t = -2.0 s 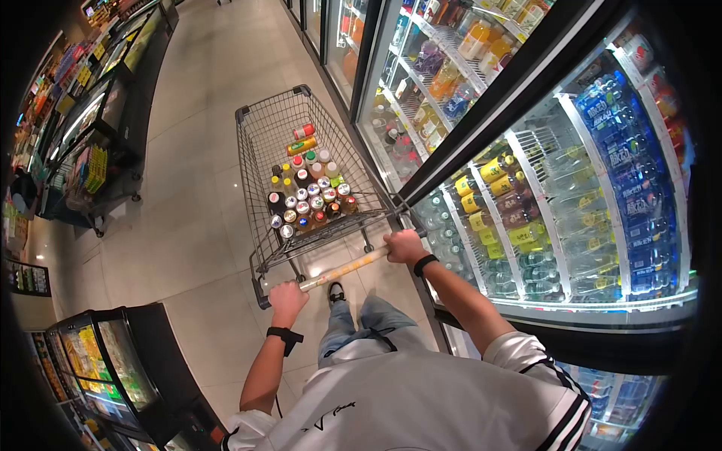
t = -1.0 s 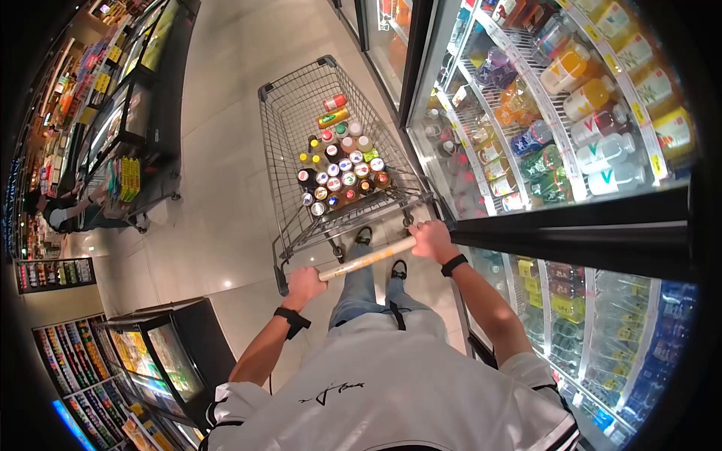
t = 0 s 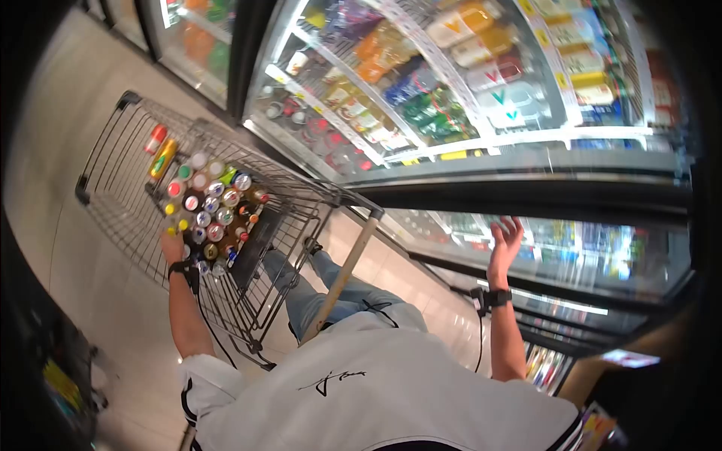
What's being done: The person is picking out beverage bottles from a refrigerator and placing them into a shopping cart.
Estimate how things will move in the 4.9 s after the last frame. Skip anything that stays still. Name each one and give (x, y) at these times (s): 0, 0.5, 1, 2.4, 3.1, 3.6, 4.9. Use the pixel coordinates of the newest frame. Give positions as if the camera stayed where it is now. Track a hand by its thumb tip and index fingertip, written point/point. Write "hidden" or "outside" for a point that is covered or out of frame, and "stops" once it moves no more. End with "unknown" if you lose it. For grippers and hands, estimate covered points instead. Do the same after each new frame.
glass refrigerator door with black frame: (541, 242) (548, 237) (548, 246) (541, 348) (539, 352) stops
yellow-capped honey lemon water bottle: (174, 231) (167, 227) (161, 209) (451, 263) (481, 270) (495, 281) (557, 204)
left hand: (180, 226)/(169, 228) (168, 223)/(159, 220) (185, 242)/(168, 233) (583, 283)/(567, 292) (585, 263)/(574, 278) (593, 271)/(581, 296) (578, 224)/(581, 216)
right hand: (495, 223)/(512, 214) (501, 197)/(500, 202) (499, 199)/(500, 199) (456, 365)/(460, 362) (466, 374)/(463, 374) (465, 374)/(466, 372) (452, 372)/(451, 373)

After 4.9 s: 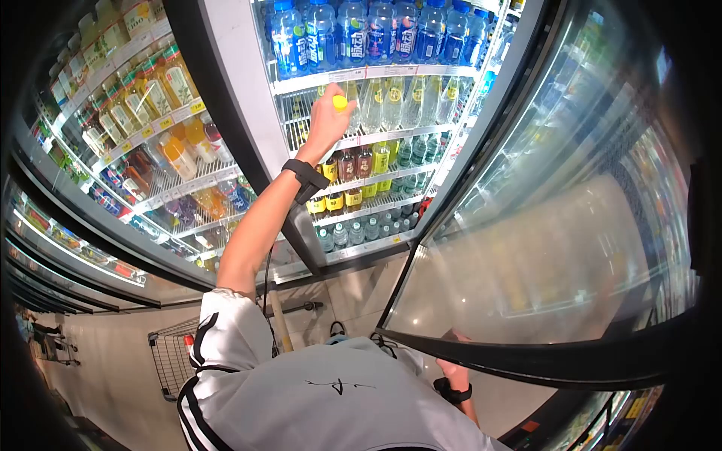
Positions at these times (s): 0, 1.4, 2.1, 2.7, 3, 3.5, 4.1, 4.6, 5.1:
wire shopping cart: (180, 352) (180, 352) (180, 352) (180, 352) (180, 352) (180, 352) (180, 352) (186, 369) (219, 367)
glass refrigerator door with black frame: (541, 231) (544, 248) (542, 234) (538, 216) (488, 203) (363, 216) (366, 176) stops
yellow-capped honey lemon water bottle: (341, 115) (326, 105) (330, 110) stops
yellow-capped honey lemon water bottle: (217, 370) (217, 370) (217, 370) (217, 370) (217, 370) (217, 370) (217, 370) (219, 373) (171, 392)
left hand: (354, 101)/(341, 96) (335, 92)/(321, 85) (339, 96)/(331, 91) (347, 135)/(328, 116) (311, 277)/(309, 272) (259, 398)/(259, 397) (214, 371)/(209, 377) (215, 370)/(210, 370) (169, 395)/(159, 387)
right hand: (439, 347)/(449, 346) (447, 359)/(451, 355) (440, 349)/(446, 343) (425, 346)/(430, 341) (382, 325)/(383, 318) (299, 227)/(310, 225) (266, 308)/(256, 301) (271, 344)/(269, 344) (252, 353)/(244, 344)

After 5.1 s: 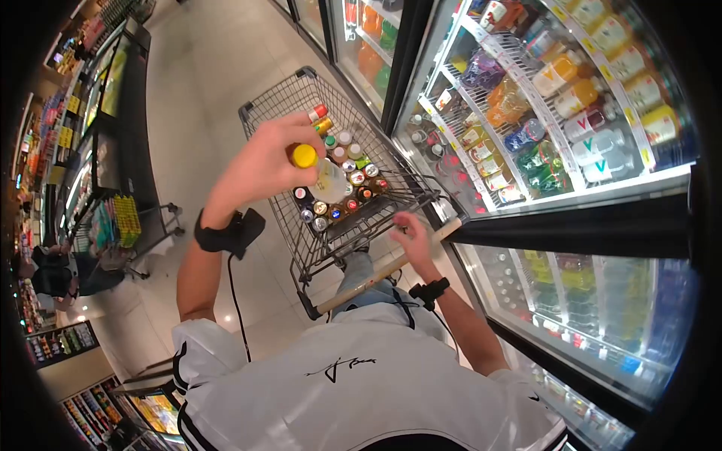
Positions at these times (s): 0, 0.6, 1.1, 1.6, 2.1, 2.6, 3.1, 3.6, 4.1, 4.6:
glass refrigerator door with black frame: (570, 299) (570, 299) (570, 299) (570, 299) (570, 299) (570, 299) (570, 299) (570, 299) (616, 306) (592, 406)
yellow-capped honey lemon water bottle: (320, 173) (528, 318) (538, 337) (538, 333) (550, 333) (565, 339) (554, 337) (565, 295) (554, 277) (623, 283)
left hand: (311, 169)/(316, 147) (534, 284)/(541, 270) (537, 314)/(545, 293) (527, 328)/(532, 297) (501, 360)/(519, 324) (517, 368)/(530, 324) (578, 297)/(568, 289) (578, 263)/(573, 255) (560, 250)/(558, 238) (615, 282)/(621, 266)
right hand: (394, 233)/(398, 218) (497, 338)/(505, 285) (517, 356)/(520, 304) (515, 351)/(525, 303) (521, 354)/(561, 319) (531, 353)/(551, 310) (517, 343)/(544, 291) (586, 288)/(599, 275) (627, 252)/(631, 263) (552, 384)/(565, 383)

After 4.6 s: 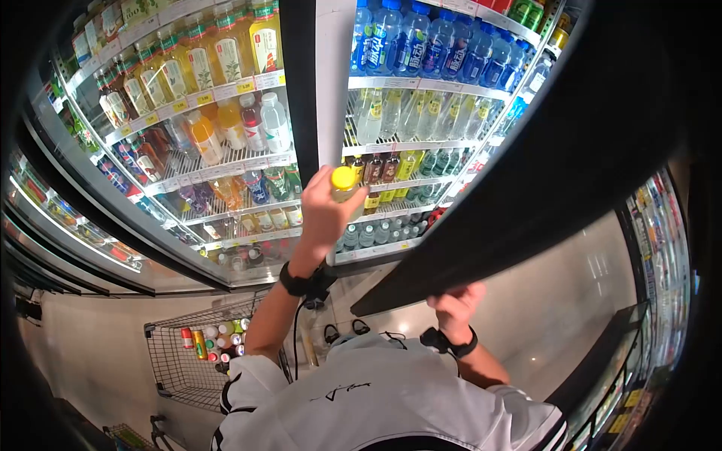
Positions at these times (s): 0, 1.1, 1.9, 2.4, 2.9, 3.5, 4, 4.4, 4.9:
glass refrigerator door with black frame: (530, 186) (565, 258) (561, 258) (560, 256) (551, 248) (422, 210) (415, 202) (410, 171) (410, 171)
yellow-capped honey lemon water bottle: (347, 194) (346, 112) (334, 103) (346, 103) (353, 115) stops
left hand: (362, 185)/(347, 176) (364, 101)/(347, 96) (348, 80)/(341, 76) (361, 87)/(343, 79) (383, 199)/(383, 189) (248, 361)/(245, 361) (232, 385)/(229, 389) (233, 371)/(225, 372) (221, 376)/(213, 377)
right hand: (434, 293)/(442, 275) (570, 351)/(559, 356) (567, 346)/(580, 340) (557, 354)/(568, 345) (559, 357)/(553, 345) (462, 275)/(444, 253) (350, 192)/(358, 166) (324, 193)/(329, 163) (343, 252)/(339, 262)

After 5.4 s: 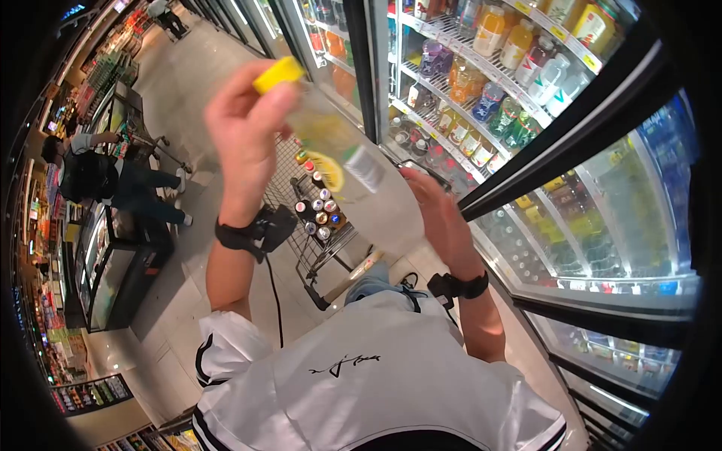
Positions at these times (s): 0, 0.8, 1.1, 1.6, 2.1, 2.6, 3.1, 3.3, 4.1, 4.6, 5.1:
yellow-capped honey lemon water bottle: (344, 163) (521, 223) (530, 220) (532, 226) (528, 239) (527, 251) (519, 236) (520, 230) (526, 234) (520, 235) (535, 249)
left hand: (288, 93)/(280, 74) (530, 180)/(549, 184) (537, 180)/(553, 180) (542, 188)/(556, 185) (540, 197)/(551, 198) (544, 212)/(553, 210) (540, 193)/(549, 194) (539, 183)/(547, 183) (565, 199)/(556, 201) (569, 182)/(558, 203) (569, 197)/(558, 203)
right hand: (443, 189)/(424, 171) (556, 261)/(497, 241) (563, 257)/(501, 235) (565, 263)/(501, 238) (560, 274)/(497, 251) (555, 283)/(496, 264) (511, 283)/(523, 237) (518, 270)/(523, 233) (557, 262)/(498, 258) (503, 288)/(518, 235) (540, 299)/(517, 255)

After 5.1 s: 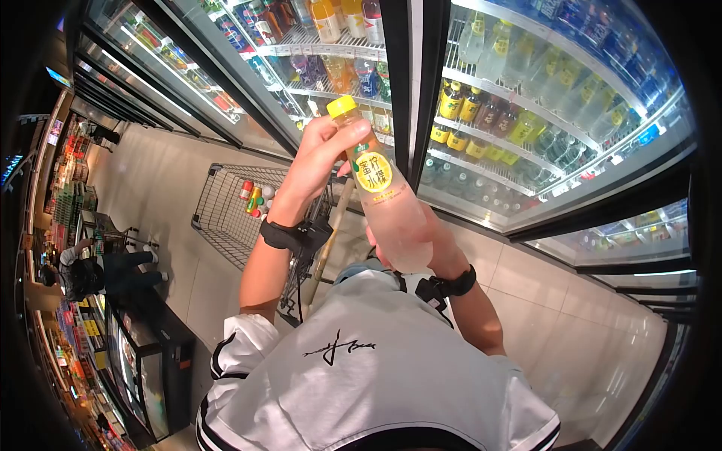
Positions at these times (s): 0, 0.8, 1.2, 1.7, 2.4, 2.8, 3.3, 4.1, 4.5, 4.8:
glass refrigerator door with black frame: (530, 124) (540, 92) (546, 106) (604, 287) (608, 335) (613, 331) (610, 328) (612, 295) (526, 165) (507, 128)
yellow-capped honey lemon water bottle: (381, 186) (292, 153) (296, 120) (394, 67) (482, 53) (475, 44) (471, 38) (468, 35) hidden hidden
left hand: (361, 119)/(367, 131) (319, 125)/(307, 129) (327, 113)/(324, 106) (438, 95)/(438, 79) (495, 48)/(484, 34) (489, 28)/(476, 21) (478, 17)/(463, 13) (460, 172)/(467, 164) (337, 200)/(328, 183) (344, 225)/(338, 218)
right hand: (407, 232)/(374, 202) (409, 15)/(439, 18) (439, 22)/(445, 52) (524, 381)/(544, 348) outside/(524, 437) outside outside (516, 413)/(524, 383) (493, 154)/(490, 127) (441, 34)/(437, 41)

